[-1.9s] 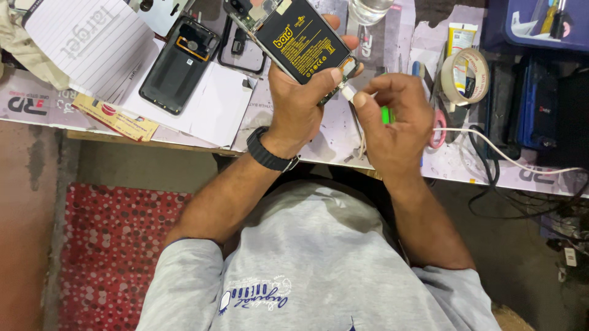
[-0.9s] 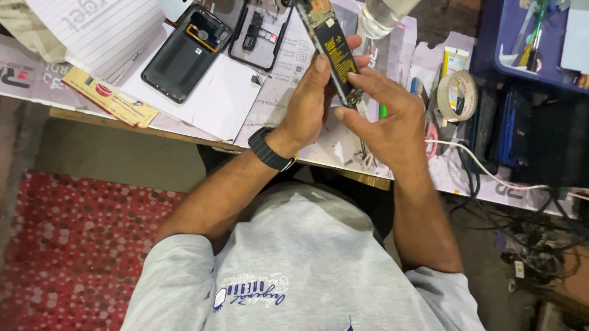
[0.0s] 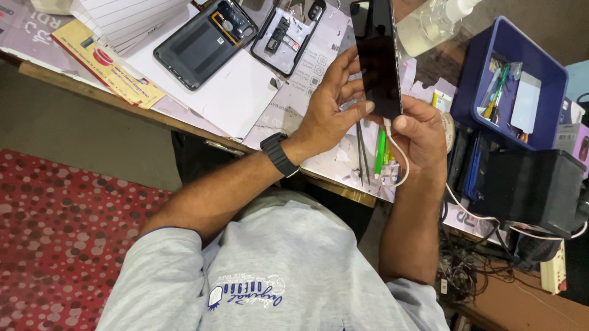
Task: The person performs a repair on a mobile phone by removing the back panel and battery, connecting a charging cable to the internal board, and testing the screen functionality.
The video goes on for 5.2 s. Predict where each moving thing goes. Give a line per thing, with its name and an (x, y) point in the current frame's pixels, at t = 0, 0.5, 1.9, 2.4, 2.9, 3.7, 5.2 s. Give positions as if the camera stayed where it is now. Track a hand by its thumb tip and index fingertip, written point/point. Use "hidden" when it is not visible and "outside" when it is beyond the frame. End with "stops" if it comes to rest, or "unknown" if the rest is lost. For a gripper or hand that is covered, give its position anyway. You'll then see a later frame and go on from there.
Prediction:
smartphone with back cover removed: (377, 57) (360, 60) (350, 55) (323, 24) (327, 44) (316, 51) (394, 67)
white charging cable: (453, 197) (447, 180) (492, 187) stops
white charger adapter: hidden hidden hidden (551, 192) (554, 248) hidden hidden
left hand: (369, 106)/(358, 46) (356, 107)/(337, 50) (339, 53)/(350, 45) (312, 13)/(328, 18) (320, 37)/(338, 37) (302, 40)/(323, 41) (385, 77)/(407, 61)
right hand: (399, 121)/(385, 98) (384, 123)/(368, 97) unknown

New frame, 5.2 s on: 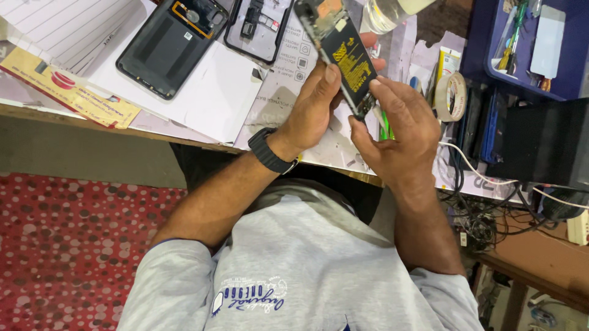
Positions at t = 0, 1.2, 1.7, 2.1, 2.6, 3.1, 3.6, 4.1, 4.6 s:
smartphone with back cover removed: (342, 53) (373, 46) (373, 44) (373, 46) (371, 46) (368, 47) (344, 59) (344, 76) (347, 84)
left hand: (331, 70)/(360, 41) (366, 98)/(353, 32) (367, 98)/(351, 32) (368, 99)/(353, 33) (366, 100)/(353, 35) (367, 100)/(353, 34) (355, 94)/(351, 51) (341, 106)/(358, 50) (352, 116)/(365, 51)
right hand: (354, 119)/(375, 84) (402, 108)/(399, 89) (402, 109)/(398, 90) (402, 108)/(397, 88) (398, 109)/(395, 89) (395, 111)/(395, 87) (369, 130)/(381, 97) (399, 131)/(402, 124) (388, 131)/(389, 101)

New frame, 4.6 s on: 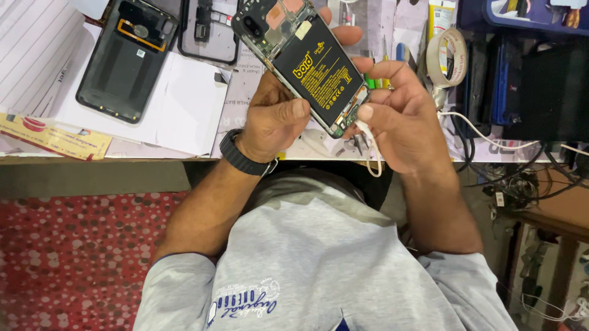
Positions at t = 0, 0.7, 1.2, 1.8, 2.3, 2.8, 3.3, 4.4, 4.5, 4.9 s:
smartphone with back cover removed: (306, 63) (307, 68) (306, 52) (305, 55) (323, 31) (310, 43) (304, 46) (291, 42) stops
white charging cable: (462, 117) (457, 117) (518, 110) (489, 126) (454, 161) (454, 161) (454, 161) (452, 140) (451, 140) (447, 141)
left hand: (308, 104)/(320, 18) (309, 110)/(326, 24) (314, 104)/(319, 27) (321, 88)/(298, 18) (319, 81)/(293, 14) (330, 93)/(327, 66) (330, 92)/(324, 66) (327, 91)/(315, 84) stops
right hand: (365, 108)/(364, 71) (354, 110)/(349, 70) (357, 103)/(351, 64) (338, 118)/(353, 92) (368, 86)/(374, 71) (365, 79)/(363, 66) (355, 81)/(355, 69) (344, 112)/(344, 108) stops

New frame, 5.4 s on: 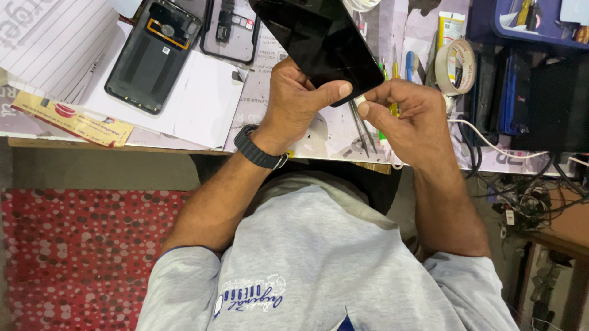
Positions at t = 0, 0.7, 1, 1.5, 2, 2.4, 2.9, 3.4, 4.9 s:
smartphone with back cover removed: (318, 42) (319, 40) (325, 29) (323, 30) (325, 34) (330, 36) (343, 51) (347, 53) (335, 45)
white charging cable: (467, 124) (470, 127) (472, 138) (456, 145) (457, 151) (472, 169) (477, 172) (477, 173) (469, 166)
left hand: (347, 88)/(333, 80) (350, 89)/(344, 69) (352, 88)/(349, 62) (351, 90)/(348, 59) (351, 90)/(349, 57) (353, 95)/(352, 63) (358, 108)/(363, 83) (361, 110)/(364, 83) (356, 105)/(357, 82)
right hand: (362, 107)/(361, 104) (365, 109)/(364, 105) (367, 110)/(367, 107) (367, 111)/(368, 106) (367, 115)/(372, 106) (369, 117)/(379, 82) (371, 119)/(375, 86) (370, 121)/(374, 94) (369, 120)/(372, 93)

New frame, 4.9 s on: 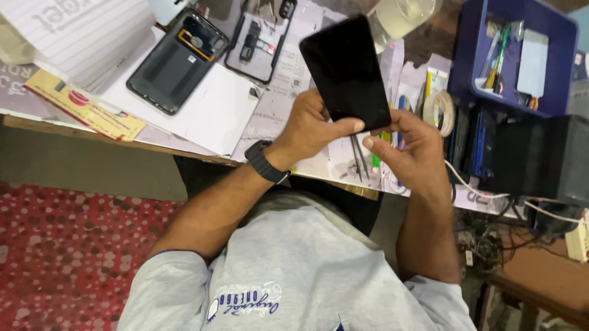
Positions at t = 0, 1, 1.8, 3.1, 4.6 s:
smartphone with back cover removed: (346, 75) (344, 76) (344, 76) (350, 82) (312, 92)
white charging cable: (458, 177) (458, 174) (456, 173) (459, 179) (446, 161)
left hand: (359, 127)/(361, 108) (359, 126)/(359, 110) (359, 126)/(359, 106) (361, 131)/(362, 115) (347, 115)/(337, 72)
right hand: (367, 142)/(371, 120) (367, 139)/(371, 114) (365, 140)/(370, 115) (367, 139)/(372, 114) (348, 141)/(371, 94)

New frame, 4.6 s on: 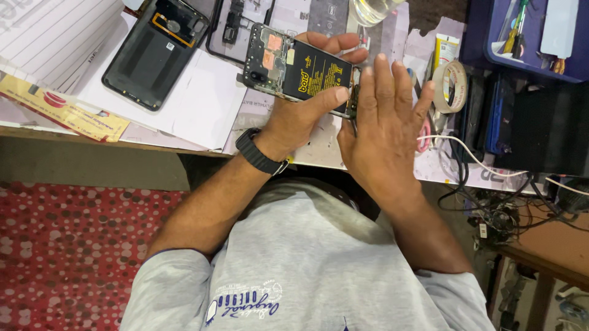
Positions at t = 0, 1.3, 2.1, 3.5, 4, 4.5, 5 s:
smartphone with back cover removed: (302, 72) (458, 39) (446, 48) (448, 46) (450, 47) (448, 45) (444, 47)
white charging cable: (457, 141) (509, 204) (508, 207) (506, 201) stops
left hand: (343, 95)/(329, 46) (396, 101)/(434, 34) (402, 119)/(436, 62) (397, 108)/(423, 65) (404, 113)/(428, 61) (406, 119)/(432, 56) (403, 123)/(431, 59)
right hand: (347, 123)/(369, 69) (413, 117)/(404, 95) (406, 118)/(393, 111) (406, 121)/(389, 97) (406, 119)/(394, 97) (406, 115)/(390, 99) (400, 114)/(388, 95)

